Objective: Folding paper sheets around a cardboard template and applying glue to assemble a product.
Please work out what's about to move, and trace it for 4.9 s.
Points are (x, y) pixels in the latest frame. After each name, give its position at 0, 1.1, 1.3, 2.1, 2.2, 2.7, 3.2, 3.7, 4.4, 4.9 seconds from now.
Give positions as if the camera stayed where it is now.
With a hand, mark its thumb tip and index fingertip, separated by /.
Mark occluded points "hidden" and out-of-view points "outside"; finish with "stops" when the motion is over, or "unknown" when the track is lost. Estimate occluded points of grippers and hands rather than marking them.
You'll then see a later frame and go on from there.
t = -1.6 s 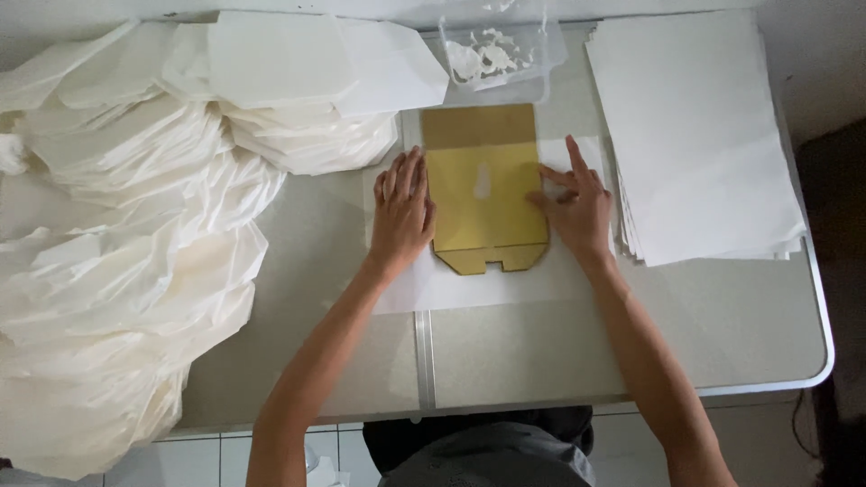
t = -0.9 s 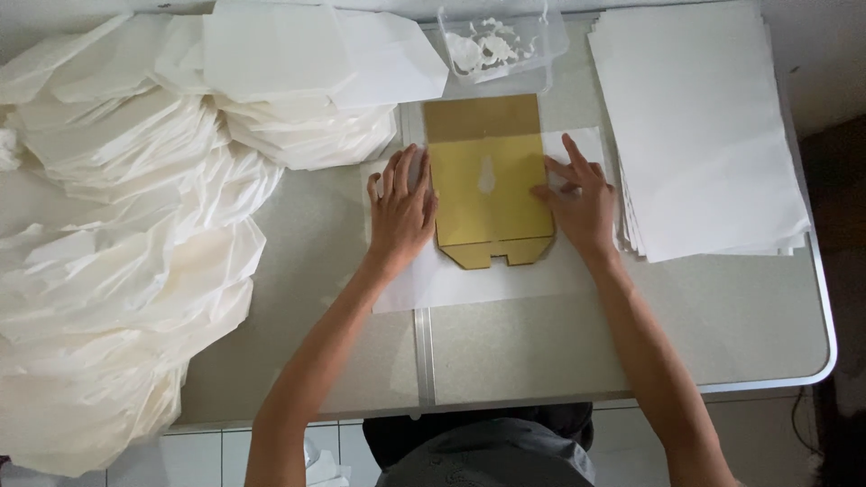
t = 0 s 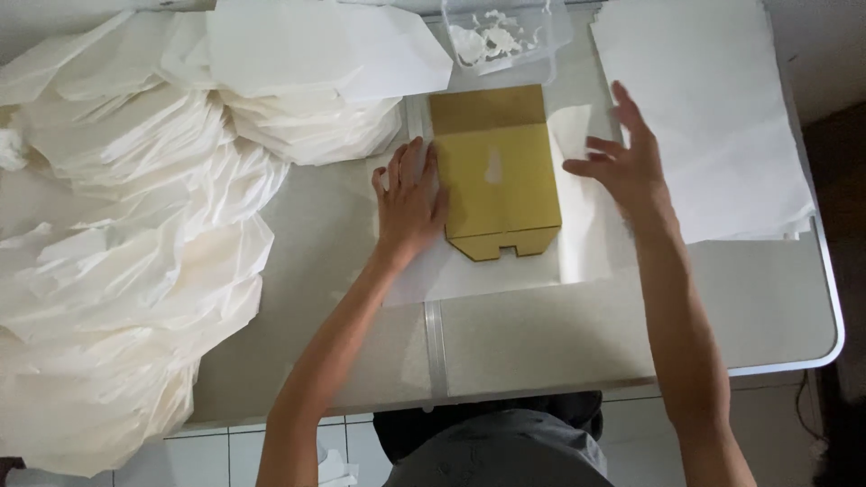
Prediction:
left hand: (443, 188)/(433, 150) (453, 227)/(439, 159) (457, 231)/(439, 159) (529, 149)/(533, 129) (531, 152)/(538, 129) (525, 147)/(544, 151) (515, 147)/(535, 111) (511, 163)/(521, 139) (523, 151)/(524, 150) (515, 202)/(505, 148)
right hand: (565, 168)/(617, 85) (523, 186)/(509, 146) (516, 189)/(502, 149) (512, 186)/(533, 145) (527, 183)/(578, 125) (554, 229)/(601, 137) (574, 296)/(579, 194) (501, 173)/(526, 120) (527, 264)/(533, 218) (544, 194)/(551, 142)

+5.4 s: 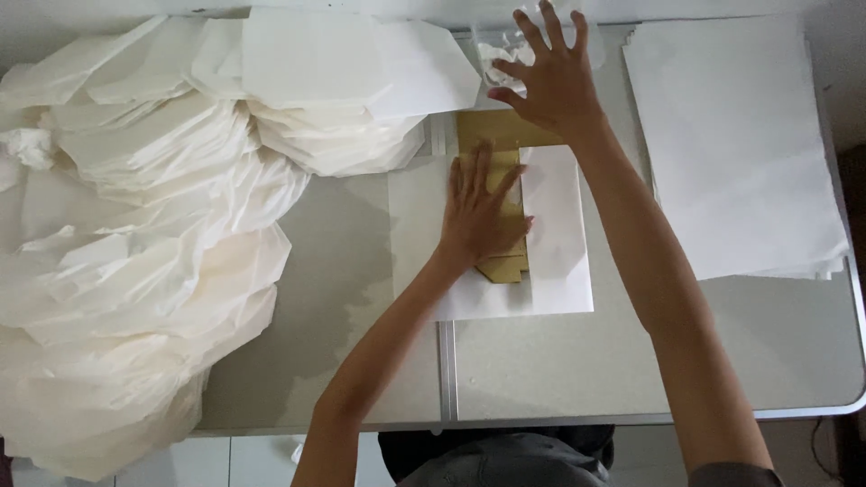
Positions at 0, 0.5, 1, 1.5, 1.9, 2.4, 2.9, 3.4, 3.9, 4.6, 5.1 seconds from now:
left hand: (530, 223)/(522, 166) (533, 222)/(520, 166) (537, 222)/(516, 171) (535, 222)/(521, 167) (537, 222)/(518, 162) (534, 223)/(519, 159) (535, 223)/(504, 152) (535, 223)/(522, 158) (535, 219)/(509, 156) (533, 225)/(524, 157) (536, 230)/(524, 160)
right hand: (484, 91)/(496, 64) (544, 145)/(530, 139) (565, 157)/(535, 144) (561, 167)/(529, 137) (565, 160)/(535, 167) (565, 164)/(537, 156) (575, 168)/(544, 132) (569, 171)/(527, 181) (565, 168)/(531, 147) (548, 188)/(521, 183) (559, 164)/(542, 191)

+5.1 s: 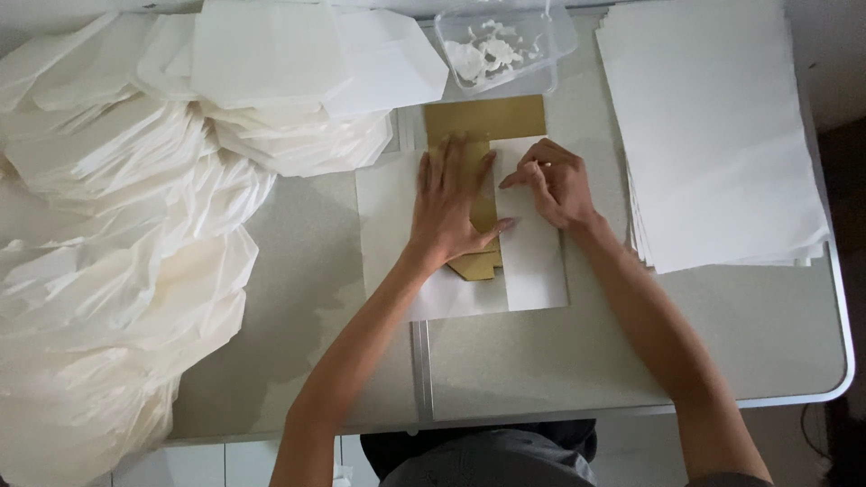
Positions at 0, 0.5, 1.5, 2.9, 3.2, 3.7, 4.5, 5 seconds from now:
left hand: (510, 226)/(494, 154) (512, 227)/(493, 154) (514, 233)/(494, 155) (482, 199)/(496, 155) stops
right hand: (525, 160)/(512, 187) (518, 162)/(516, 191) (505, 191)/(540, 217) (536, 215)/(508, 188) (540, 224)/(502, 216) (533, 207)/(506, 215) (536, 211)/(504, 224) (548, 201)/(515, 203)

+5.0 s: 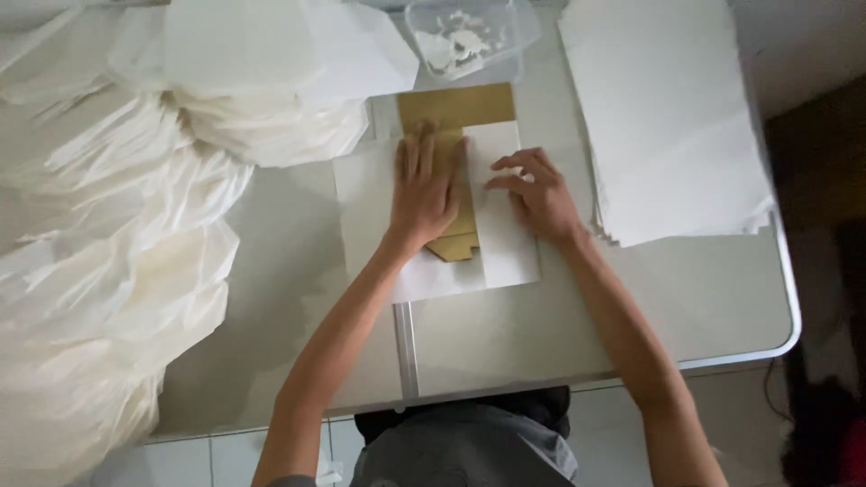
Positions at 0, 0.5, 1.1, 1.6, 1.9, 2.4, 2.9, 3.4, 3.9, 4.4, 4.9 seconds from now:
right hand: (518, 181)/(488, 183) (462, 84)/(460, 59) (463, 91)/(462, 50) (502, 212)/(488, 207) (498, 217)/(480, 217) (507, 226)/(484, 199) (510, 232)/(489, 233) (504, 226)/(493, 238) (503, 225)/(483, 226) (520, 216)/(487, 227) (507, 225)/(481, 243)

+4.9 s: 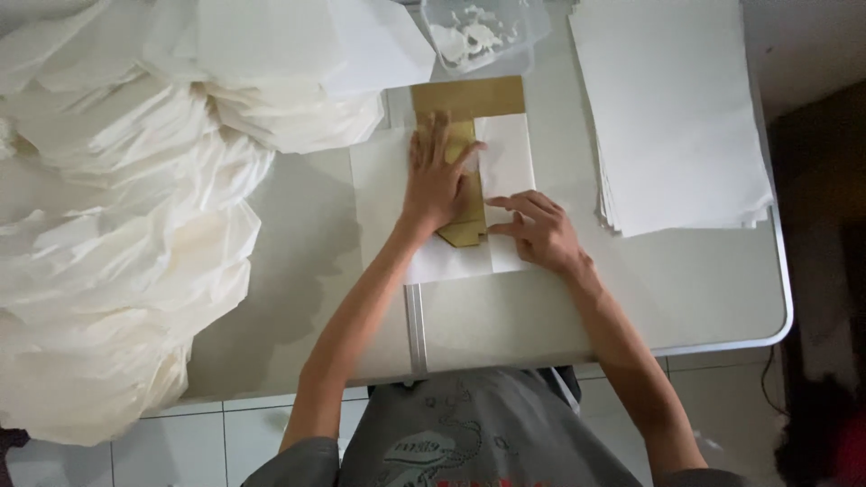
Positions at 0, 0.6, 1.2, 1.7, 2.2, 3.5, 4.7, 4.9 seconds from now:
right hand: (515, 213)/(489, 229) (493, 112)/(491, 86) (459, 69)/(452, 49) (458, 63)/(453, 42) (491, 171)/(484, 160) (522, 219)/(491, 219) (518, 238)/(495, 249) (517, 258)/(495, 271)

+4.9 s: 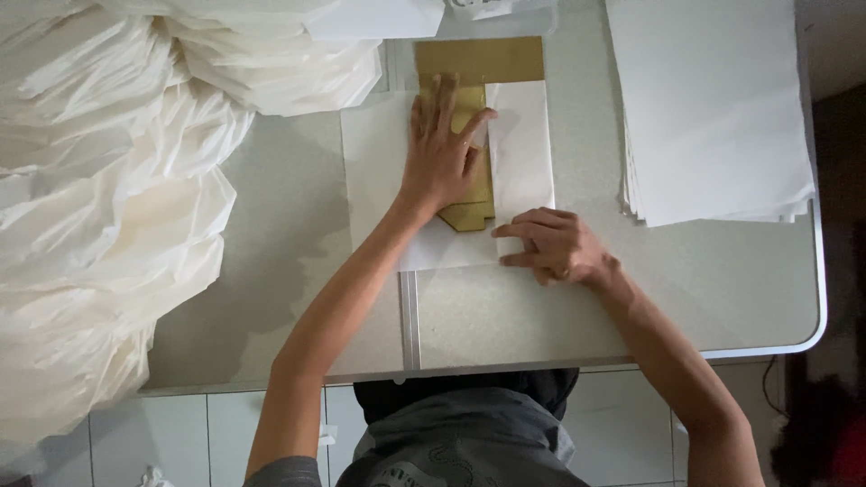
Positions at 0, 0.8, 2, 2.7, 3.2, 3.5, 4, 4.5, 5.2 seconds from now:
left hand: (467, 145)/(490, 113) (471, 144)/(489, 111) (469, 144)/(486, 112) (468, 144)/(487, 114) (470, 146)/(486, 110) (465, 140)/(468, 99) (397, 179)/(358, 148) (390, 155)/(355, 106) (443, 183)/(426, 130)
right hand: (527, 247)/(501, 261) (548, 208)/(512, 220) (548, 229)/(509, 237) (551, 220)/(510, 225) (548, 161)/(519, 145) (503, 176)/(503, 131) (503, 175)/(510, 127) (507, 172)/(511, 123) (518, 178)/(534, 116)

